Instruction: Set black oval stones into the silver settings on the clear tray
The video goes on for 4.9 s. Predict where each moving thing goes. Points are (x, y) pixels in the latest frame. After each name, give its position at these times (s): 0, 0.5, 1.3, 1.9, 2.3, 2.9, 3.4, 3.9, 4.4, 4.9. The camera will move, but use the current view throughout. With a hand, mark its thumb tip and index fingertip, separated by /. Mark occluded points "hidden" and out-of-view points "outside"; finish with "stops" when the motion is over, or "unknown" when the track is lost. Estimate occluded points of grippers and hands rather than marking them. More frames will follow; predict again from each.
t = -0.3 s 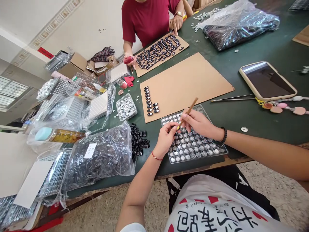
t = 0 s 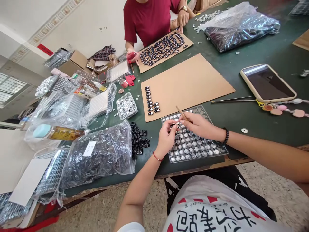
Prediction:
wooden picker stick: (182, 115) (179, 111) (179, 132) (175, 126) (154, 93) (155, 89) (208, 104) (199, 107) (198, 115) (191, 127)
black oval piece: (174, 124) (175, 128) (179, 135) (164, 112) (155, 99) (155, 101) stops
black oval piece: hidden hidden hidden hidden hidden hidden (155, 119) (160, 121) (165, 126) (169, 127)
left hand: (177, 126)/(177, 123) (168, 124)/(172, 122) (161, 126)/(157, 120) (158, 124)/(158, 120) (158, 122)/(160, 118) (156, 121)/(159, 120) (154, 118)/(158, 116) (159, 118)/(161, 116) (172, 123)/(173, 125) (180, 128)/(183, 122)
right hand: (181, 121)/(181, 122) (175, 121)/(174, 120) (183, 138)/(180, 135) (179, 128)/(179, 128) (156, 99)/(158, 99) (153, 92)/(157, 96) (200, 109)/(204, 114) (196, 114)/(202, 117) (193, 118)/(190, 118) (187, 130)/(183, 129)

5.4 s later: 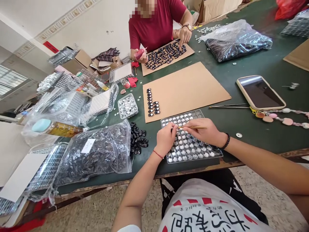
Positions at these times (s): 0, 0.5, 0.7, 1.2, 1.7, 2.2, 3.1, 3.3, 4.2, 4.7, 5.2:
wooden picker stick: (194, 128) (201, 120) (202, 118) (200, 119) (203, 122) (208, 123) (210, 117) (207, 119) (198, 130) (197, 132) (187, 120)
black oval piece: (172, 129) (171, 128) (171, 129) (169, 129) (171, 130) (171, 129) (171, 129) (178, 135) (179, 131) stops
left hand: (177, 127)/(178, 129) (180, 126)/(180, 124) (179, 125)/(180, 123) (177, 127)/(178, 125) (179, 126)/(182, 124) (175, 123)/(177, 121) (180, 128)/(181, 129) (186, 133)/(188, 134) (186, 134)/(185, 129) stops
right hand: (185, 129)/(185, 130) (190, 122)/(189, 125) (191, 120)/(190, 122) (191, 121)/(190, 122) (194, 123)/(191, 125) (199, 122)/(195, 123) (201, 119)/(196, 123) (197, 121)/(194, 124) (189, 132)/(189, 134) (187, 134)/(187, 136) (185, 125)/(189, 131)

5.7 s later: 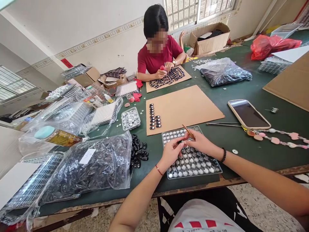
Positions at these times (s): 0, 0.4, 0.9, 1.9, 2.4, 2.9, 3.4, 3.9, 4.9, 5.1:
wooden picker stick: (189, 132) (188, 134) (176, 114) (174, 106) (210, 136) (192, 125) (188, 134) (193, 131) (202, 123) (201, 124)
black oval piece: (180, 142) (178, 144) (170, 122) (157, 114) stops
black oval piece: hidden hidden hidden (162, 141) (166, 135) (168, 134) (174, 138) (168, 136) (167, 137) (146, 131)
left hand: (183, 143)/(186, 137) (183, 144)/(186, 144) (161, 135)/(161, 134) (163, 135)/(165, 130) (166, 135)/(167, 130) (175, 131)/(176, 132) (180, 135)/(181, 137) (176, 133)/(176, 137) (173, 135)/(174, 134) (146, 125)/(151, 126)
right hand: (184, 141)/(185, 138) (183, 144)/(184, 141) (172, 122)/(173, 120) (171, 108)/(171, 114) (206, 138)/(206, 144) (187, 129)/(187, 131) (184, 136)/(182, 137) (186, 133)/(184, 133) (196, 124)/(191, 128) (195, 124)/(191, 128)

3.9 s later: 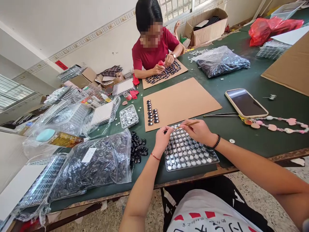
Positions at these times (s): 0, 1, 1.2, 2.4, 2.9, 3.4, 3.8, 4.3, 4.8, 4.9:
wooden picker stick: (189, 124) (197, 116) (196, 117) (189, 131) (187, 134) (182, 123) (175, 125) (154, 101) (159, 100) (174, 103)
black oval piece: (166, 131) (164, 132) (143, 128) (173, 134) (173, 135) (174, 135) (171, 136) (155, 109) stops
handful of black oval pieces: hidden hidden hidden hidden hidden hidden (140, 152) (134, 146) (141, 145) (143, 145)
left hand: (172, 128)/(173, 131) (170, 130)/(171, 129) (144, 122)/(148, 122) (179, 136)/(179, 131) (179, 136)/(179, 132) (181, 135)/(179, 132) (178, 136)/(174, 132) (150, 149)/(146, 143) (147, 145)/(147, 143) (145, 145)/(146, 143)
right hand: (182, 127)/(181, 127) (191, 117)/(186, 121) (190, 118)/(186, 122) (182, 133)/(180, 134) (180, 135)/(179, 137) (179, 130)/(180, 130) (174, 135)/(174, 136) (156, 107)/(156, 108) (158, 103)/(161, 105) (171, 105)/(173, 108)

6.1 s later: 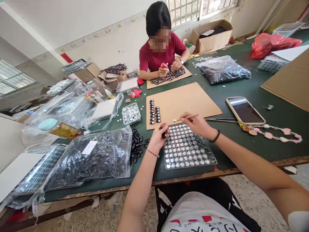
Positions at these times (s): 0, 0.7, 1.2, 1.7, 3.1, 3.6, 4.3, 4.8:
wooden picker stick: (187, 117) (194, 122) (195, 122) (192, 128) (199, 114) stops
handful of black oval pieces: (163, 133) (171, 130) (154, 126) hidden (171, 132) (173, 134) stops
left hand: (168, 127)/(166, 123) (178, 130)/(178, 127) (151, 116)/(154, 116) (177, 127)/(178, 126) (173, 125)/(175, 125) (177, 125)/(177, 128) (174, 126)/(177, 127) (177, 128)/(178, 126)
right hand: (183, 119)/(181, 121) (186, 123)/(185, 126) (188, 123)/(186, 126) (184, 129)/(182, 129) (199, 109)/(195, 114) (196, 112)/(193, 118) stops

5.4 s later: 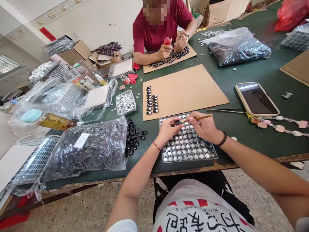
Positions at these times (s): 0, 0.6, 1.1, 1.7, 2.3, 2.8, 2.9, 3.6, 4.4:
wooden picker stick: (199, 118) (194, 120) (195, 110) (185, 111) (154, 86) (158, 81) (169, 74) (220, 136) (190, 117)
black oval piece: (177, 122) (177, 122) (180, 127) (177, 121) (155, 94) stops
handful of black oval pieces: (173, 126) (172, 125) (176, 129) (171, 127) (167, 131) (165, 126) (163, 124) (169, 125) hidden
left hand: (185, 126)/(183, 120) (184, 125)/(183, 120) (187, 128)/(188, 124) (180, 126)/(179, 119) (171, 128)/(167, 120) (164, 116)/(168, 117) (164, 114)/(166, 116) (171, 116)/(173, 115) (177, 121)/(178, 118)
right hand: (190, 119)/(188, 123) (187, 121)/(186, 124) (190, 110)/(191, 120) (179, 121)/(178, 117) (154, 93)/(156, 93) (157, 85)/(158, 89) (167, 79)/(166, 85) (211, 138)/(209, 142) (184, 121)/(182, 119)

